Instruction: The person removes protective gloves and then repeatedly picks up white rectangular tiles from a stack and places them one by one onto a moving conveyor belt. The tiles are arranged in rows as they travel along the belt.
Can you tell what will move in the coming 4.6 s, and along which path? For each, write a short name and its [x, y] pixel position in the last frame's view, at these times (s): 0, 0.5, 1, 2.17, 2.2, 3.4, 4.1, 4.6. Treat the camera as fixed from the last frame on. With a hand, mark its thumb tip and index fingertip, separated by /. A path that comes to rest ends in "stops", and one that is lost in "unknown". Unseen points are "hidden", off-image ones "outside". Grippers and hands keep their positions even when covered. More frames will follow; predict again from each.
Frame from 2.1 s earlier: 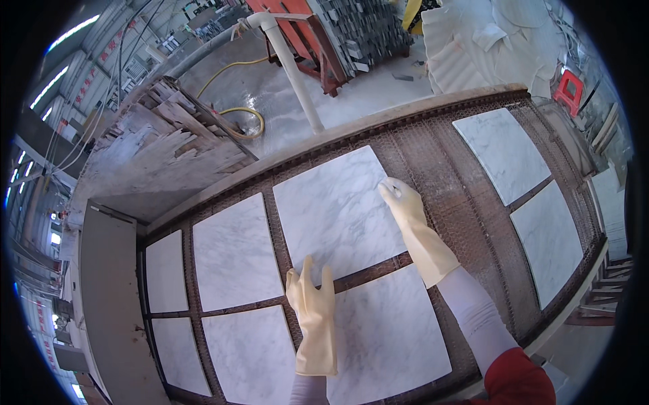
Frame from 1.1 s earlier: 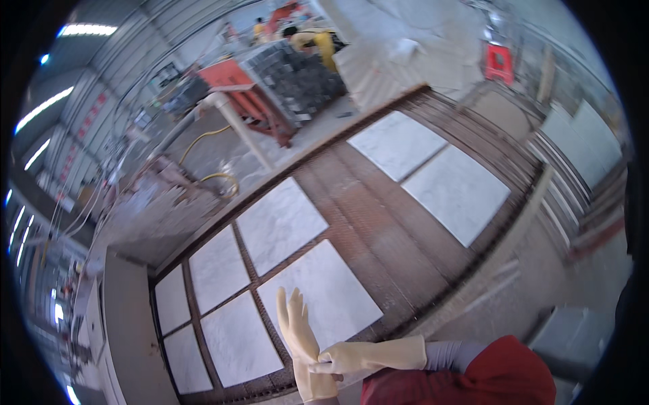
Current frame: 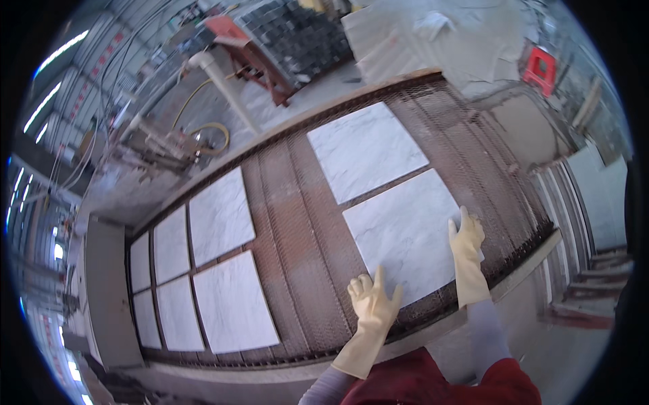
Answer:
white marble tile: [404, 236] [405, 249] [339, 273] [342, 260] stops
white marble tile: [367, 150] [367, 150] [367, 150] [369, 150] [370, 150] [301, 173] stops
left hand: [396, 284]/[378, 264] [355, 271]/[354, 272] [290, 297]/[293, 299] [359, 176]/[343, 173] [351, 174]/[339, 174] [249, 221]/[256, 213] [480, 250]/[481, 232] [569, 239]/[565, 236]
right hand: [454, 221]/[469, 206] [462, 214]/[461, 224] [403, 236]/[404, 245] [415, 140]/[429, 135] [416, 140]/[429, 139] [398, 193]/[397, 191] [408, 320]/[414, 328] [545, 298]/[530, 303]

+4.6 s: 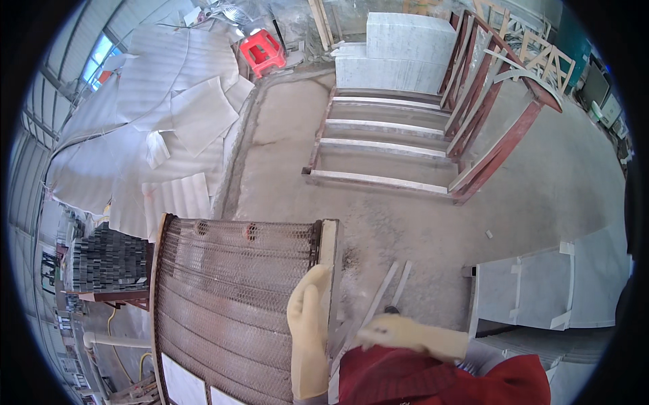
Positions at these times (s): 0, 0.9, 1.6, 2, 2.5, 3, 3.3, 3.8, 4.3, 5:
left hand: [310, 287]/[316, 272] [212, 261]/[208, 255] [329, 225]/[343, 237] [393, 208]/[410, 211] [283, 207]/[294, 211] [208, 172]/[215, 178] [210, 158]/[215, 165] [211, 118]/[213, 126] [220, 95]/[219, 102] [242, 75]/[240, 81]
right hand: [362, 334]/[363, 338] [341, 189]/[340, 191] [326, 120]/[326, 125] [318, 121]/[318, 126] [269, 140]/[273, 143] [274, 117]/[278, 116] [303, 100]/[309, 99] [276, 78]/[276, 84] [235, 111]/[233, 118] [225, 102]/[226, 106]

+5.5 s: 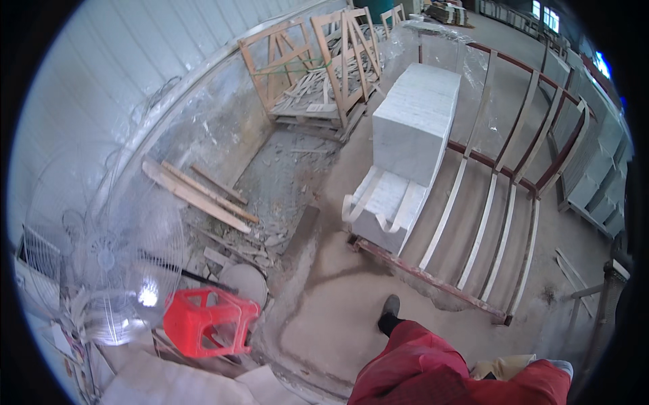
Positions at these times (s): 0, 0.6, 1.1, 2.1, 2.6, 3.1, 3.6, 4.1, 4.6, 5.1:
white marble tile: hidden hidden [407, 145] [404, 140] [398, 149] [407, 145] [464, 258] [544, 325] [583, 352] hidden
white marble tile: hidden hidden [409, 136] [407, 129] [401, 133] [421, 128] [499, 239] [582, 321] hidden hidden
left hand: [324, 351]/[324, 357] [314, 281]/[309, 287] [378, 118]/[373, 123] [375, 120]/[377, 119] [369, 127]/[369, 128] [382, 121]/[382, 126] [441, 197]/[433, 202] [557, 277]/[551, 287] [598, 311]/[594, 319] unknown
right hand: [464, 390]/[459, 392] [456, 287]/[455, 290] [438, 163]/[449, 161] [439, 151]/[443, 163] [441, 148]/[441, 159] [448, 153]/[434, 161] [505, 269]/[490, 271] [547, 368]/[539, 365] unknown

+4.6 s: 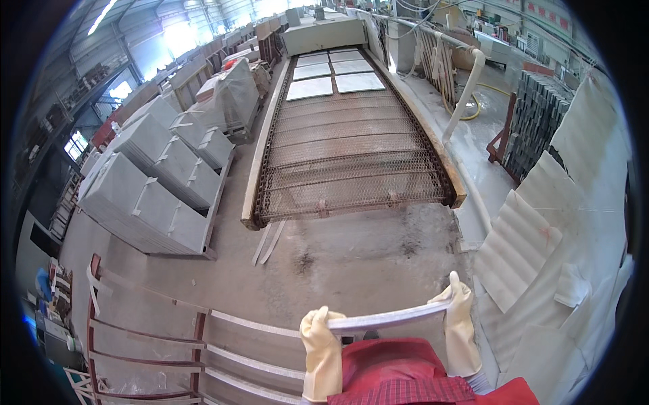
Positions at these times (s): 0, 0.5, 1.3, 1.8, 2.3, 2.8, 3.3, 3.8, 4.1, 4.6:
white marble tile: [388, 321] [389, 196] [382, 188] [383, 196] [383, 199] [385, 199] [350, 150] [312, 121] [310, 119] [312, 111]
white marble tile: [387, 316] [388, 195] [381, 187] [381, 194] [382, 193] [375, 186] stops
left hand: [322, 309]/[334, 317] [331, 194]/[344, 203] [340, 161]/[342, 173] [356, 243]/[364, 263] [356, 234]/[368, 252] [364, 243]/[372, 255] [320, 180]/[328, 187] [286, 139]/[294, 139] [291, 136]/[294, 137] [310, 171]/[317, 181]
right hand: [455, 273]/[449, 297] [440, 164]/[438, 183] [417, 151]/[410, 165] [412, 154]/[407, 160] [434, 219]/[440, 231] [432, 215]/[438, 231] [398, 166]/[396, 177] [339, 127]/[339, 133] [335, 123]/[338, 129] [409, 183]/[405, 186]

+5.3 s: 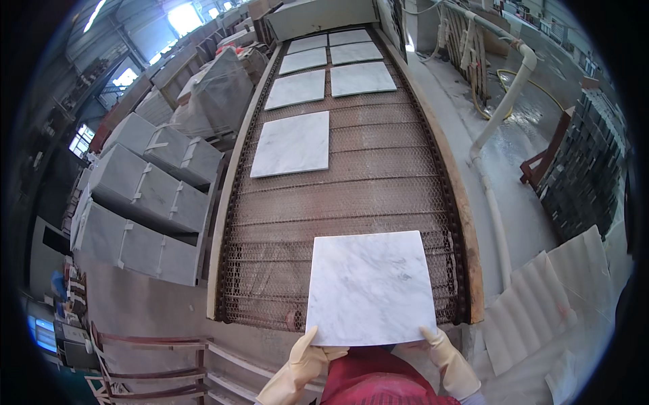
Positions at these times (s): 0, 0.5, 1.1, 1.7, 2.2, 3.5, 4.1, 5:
white marble tile: [370, 289] [371, 188] [377, 143] [369, 127] stops
left hand: [317, 330]/[336, 329] [323, 213]/[339, 215] [359, 187]/[369, 176] [348, 215]/[362, 219] [347, 357]/[346, 342] outside outside outside
right hand: [425, 323]/[410, 326] [431, 216]/[417, 221] [429, 162]/[426, 167] [417, 273]/[409, 267] outside/[348, 402] outside outside outside

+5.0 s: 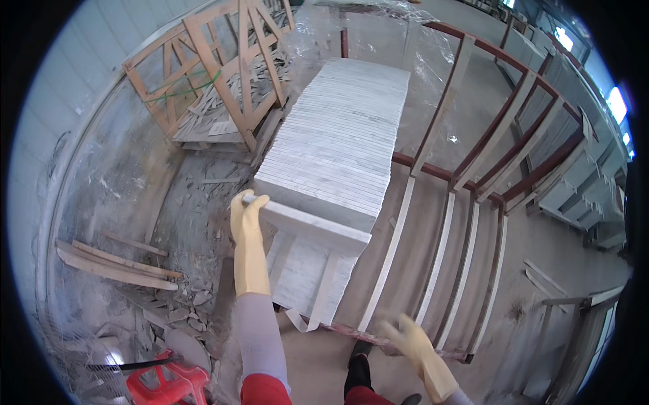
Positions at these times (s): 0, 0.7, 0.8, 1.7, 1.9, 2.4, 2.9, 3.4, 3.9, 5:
small stack of white marble tiles: [309, 224] [341, 313] [365, 344] outside outside hidden hidden hidden [572, 383] hidden
left hand: [261, 197]/[251, 192] [284, 290]/[276, 289] [316, 319]/[300, 313] outside outside unknown
right hand: [384, 326]/[387, 314] [383, 322]/[380, 311] [402, 352]/[401, 345] outside outside unknown

